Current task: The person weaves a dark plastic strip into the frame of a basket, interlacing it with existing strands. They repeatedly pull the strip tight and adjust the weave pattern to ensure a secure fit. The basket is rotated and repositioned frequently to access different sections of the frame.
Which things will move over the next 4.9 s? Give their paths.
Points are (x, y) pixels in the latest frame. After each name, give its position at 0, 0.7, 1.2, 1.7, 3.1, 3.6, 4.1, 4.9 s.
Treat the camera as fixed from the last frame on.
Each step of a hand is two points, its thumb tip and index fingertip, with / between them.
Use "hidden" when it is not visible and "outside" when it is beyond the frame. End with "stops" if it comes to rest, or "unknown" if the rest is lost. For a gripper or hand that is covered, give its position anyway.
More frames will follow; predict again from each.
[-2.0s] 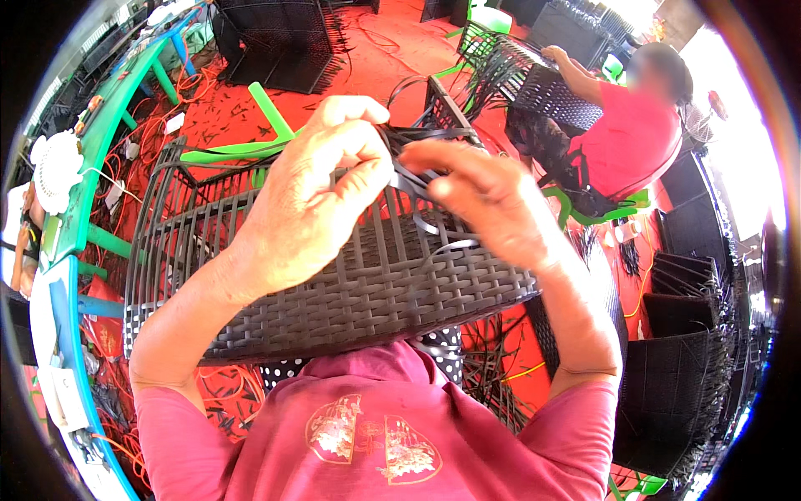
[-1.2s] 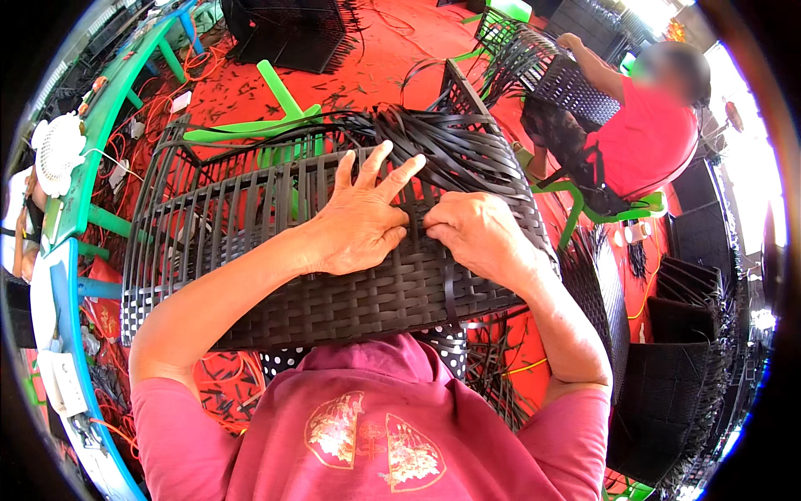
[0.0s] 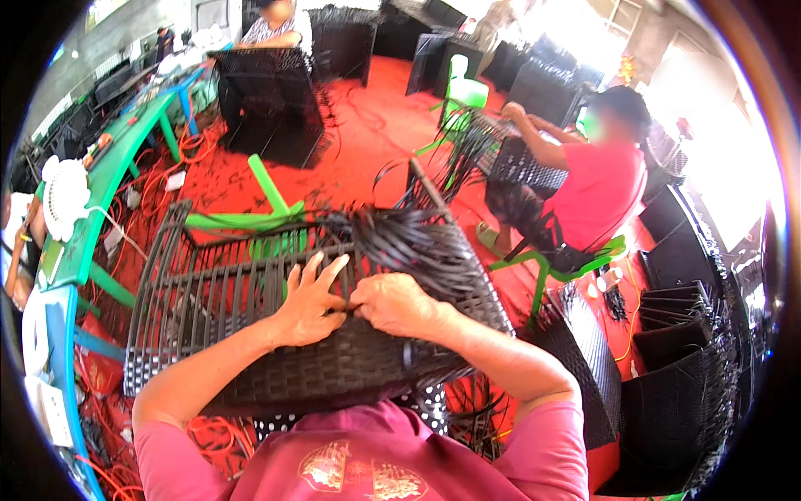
dark woven basket frame: (313, 313) (296, 335) (291, 334) (278, 338) (299, 323) (301, 325) (302, 327) (324, 330)
dark plastic weaving strip: (349, 309) (322, 292) (318, 318) (300, 307) (276, 310) (280, 311) (276, 313) (259, 295)
left hand: (338, 321)/(335, 317) (309, 296)/(307, 293) (304, 326)/(308, 317) (292, 315)/(289, 312) (278, 323)/(269, 314) (280, 324)/(273, 312) (269, 326)/(267, 315) (187, 275)/(192, 275)
right hand: (363, 315)/(364, 313) (331, 302)/(332, 298) (332, 315)/(327, 313) (310, 313)/(303, 299) (286, 312)/(281, 308) (283, 315)/(280, 285) (282, 312)/(283, 283) (396, 237)/(394, 233)

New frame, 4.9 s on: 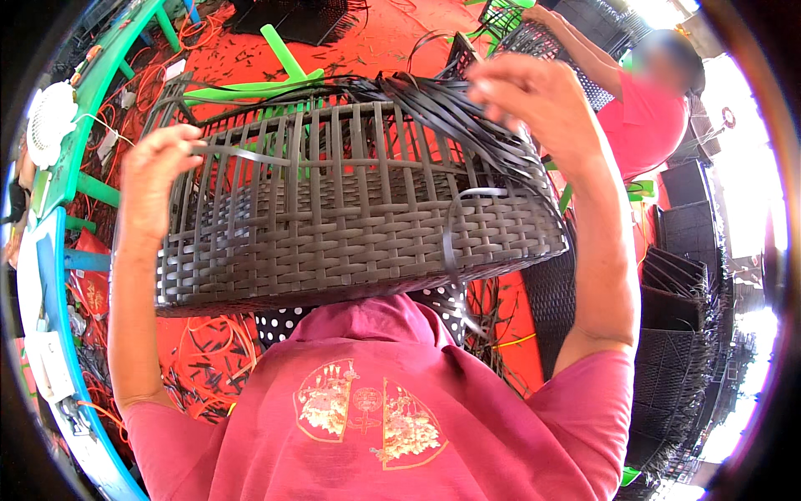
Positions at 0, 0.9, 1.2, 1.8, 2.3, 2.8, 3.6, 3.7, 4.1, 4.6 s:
dark woven basket frame: (350, 200) (350, 200) (350, 200) (350, 200) (350, 200) (350, 200) (265, 214) (264, 215) (234, 226) (251, 222)
dark plastic weaving strip: (269, 159) (268, 191) (255, 204) (293, 201) (203, 243) (349, 357) (301, 308) (301, 309) (271, 220) (286, 218)
left hand: (178, 143)/(184, 143) (46, 242)/(50, 238) (29, 295)/(32, 291) unknown
right hand: (472, 90)/(464, 87) (576, 132)/(575, 108) (500, 166)/(471, 109) (510, 74)/(504, 45) outside/(212, 17) (345, 117)/(365, 137) (288, 178)/(308, 185) (290, 177)/(306, 183) (235, 174)/(237, 181) (252, 183)/(257, 187)

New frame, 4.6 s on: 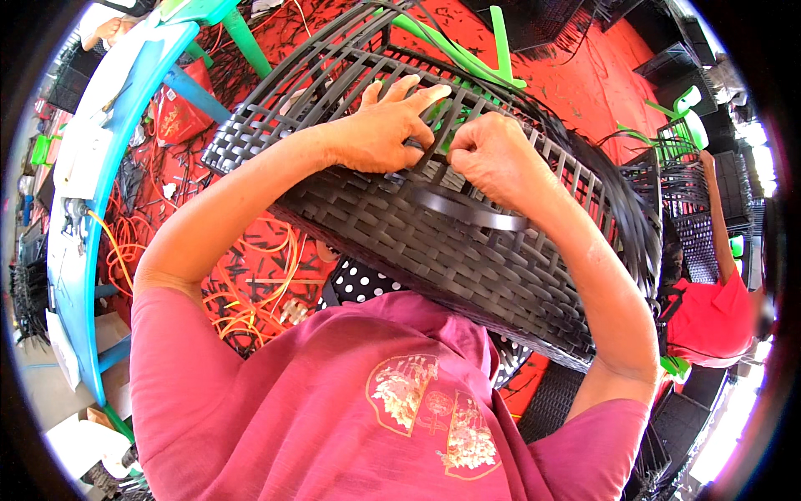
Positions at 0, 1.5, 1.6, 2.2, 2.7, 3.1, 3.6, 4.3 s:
dark woven basket frame: (432, 188) (453, 182) (444, 190) (443, 180) (440, 172) (461, 180) (464, 178) (443, 168)
dark plastic weaving strip: (463, 209) (437, 133) (425, 141) (392, 130) (338, 85) (313, 97) (293, 77) (306, 87)
left hand: (412, 154)/(418, 148) (331, 76)/(336, 76) (325, 71)/(336, 67) (333, 115)/(345, 109) (306, 73)/(308, 78) (296, 111)/(308, 97) (278, 79)/(274, 80) (280, 86)/(290, 80)
right hand: (465, 159)/(459, 162) (365, 100)/(366, 106) (382, 99)/(387, 107) (360, 117)/(372, 118) (333, 85)/(334, 84) (322, 105)/(326, 100) (298, 79)/(296, 82) (311, 87)/(313, 86)

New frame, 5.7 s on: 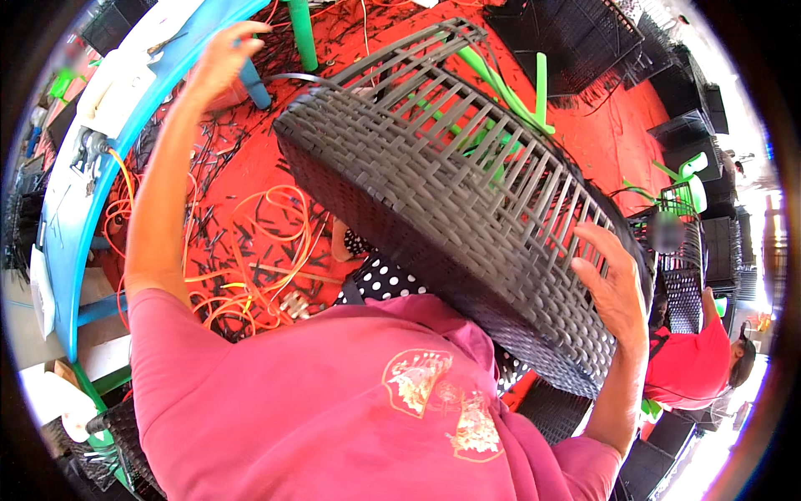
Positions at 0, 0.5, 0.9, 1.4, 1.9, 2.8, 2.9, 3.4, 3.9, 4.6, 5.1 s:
dark woven basket frame: (457, 200) (526, 236) (564, 265) (569, 281) (568, 265) (559, 246) (554, 239) (536, 231) (531, 229) (523, 209) (519, 203)
left hand: (256, 45)/(264, 30) (465, 156)/(471, 52) (532, 359)/(616, 292) (528, 357)/(594, 322) (482, 334)/(560, 237) (433, 293)/(497, 208) (423, 285)/(483, 204) (365, 245)/(414, 156) (365, 220)/(375, 136) (343, 210)/(361, 114) (345, 145)/(342, 99)
right hand: (574, 264)/(580, 233) (548, 348)/(619, 303) (540, 375)/(607, 314) (545, 369)/(601, 323) (532, 376)/(598, 313) (483, 327)/(537, 262) (478, 313)/(523, 252) (437, 288)/(473, 217) (445, 305)/(463, 227) (430, 278)/(436, 207) (431, 279)/(442, 206)

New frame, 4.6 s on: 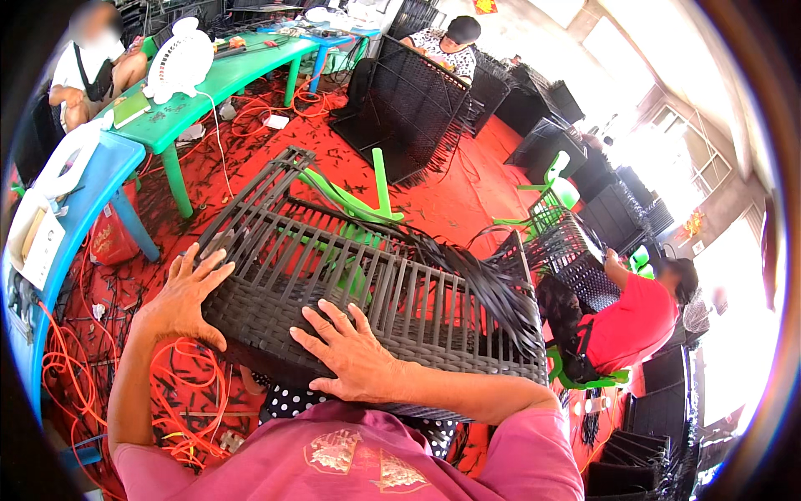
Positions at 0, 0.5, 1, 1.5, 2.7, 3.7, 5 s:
dark woven basket frame: (363, 307) (356, 304) (356, 306) (356, 295) (294, 322) (244, 312) (243, 316)
dark plastic weaving strip: hidden hidden hidden hidden (188, 257) (204, 242) (209, 177)
left hand: (230, 351)/(224, 269) (215, 300)/(207, 259) (204, 281)/(192, 251) (203, 282)/(183, 247) (176, 255)/(188, 254) (133, 190)/(140, 187) (206, 237)/(212, 250)
right hand: (315, 386)/(296, 330) (316, 386)/(301, 328) (315, 389)/(300, 332) (316, 389)/(299, 332) (351, 384)/(329, 336) (136, 159)/(139, 163) (220, 156)/(215, 148)

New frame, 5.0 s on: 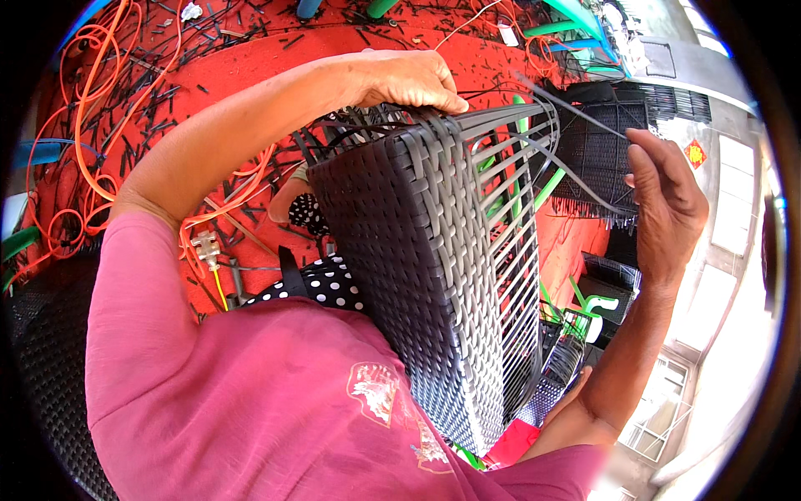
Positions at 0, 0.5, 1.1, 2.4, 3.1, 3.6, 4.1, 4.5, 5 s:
dark woven basket frame: (444, 250) (448, 254) (449, 251) (471, 266) (492, 314) (473, 345) (473, 351) (470, 322) (461, 289)
dark plastic weaving strip: (576, 113) (583, 151) (583, 164) hidden hidden hidden hidden hidden hidden
dark plastic weaving strip: hidden hidden hidden hidden hidden hidden (504, 425) (501, 433) (522, 397)
left hand: (468, 111)/(450, 123) (471, 111)/(461, 119) (467, 104)/(457, 114) (451, 227)/(487, 156) (400, 208)/(436, 149) (514, 304)/(541, 308) (510, 396)/(515, 400) (505, 410)/(510, 407) (524, 384)/(524, 375)
right hand: (629, 152)/(631, 135) (635, 176)/(637, 163) (636, 181)/(638, 170) (429, 342)/(510, 281) (413, 329)/(472, 285) (511, 422)/(515, 420) (498, 441)/(502, 438) (501, 421)/(504, 419) (509, 408)/(515, 407)

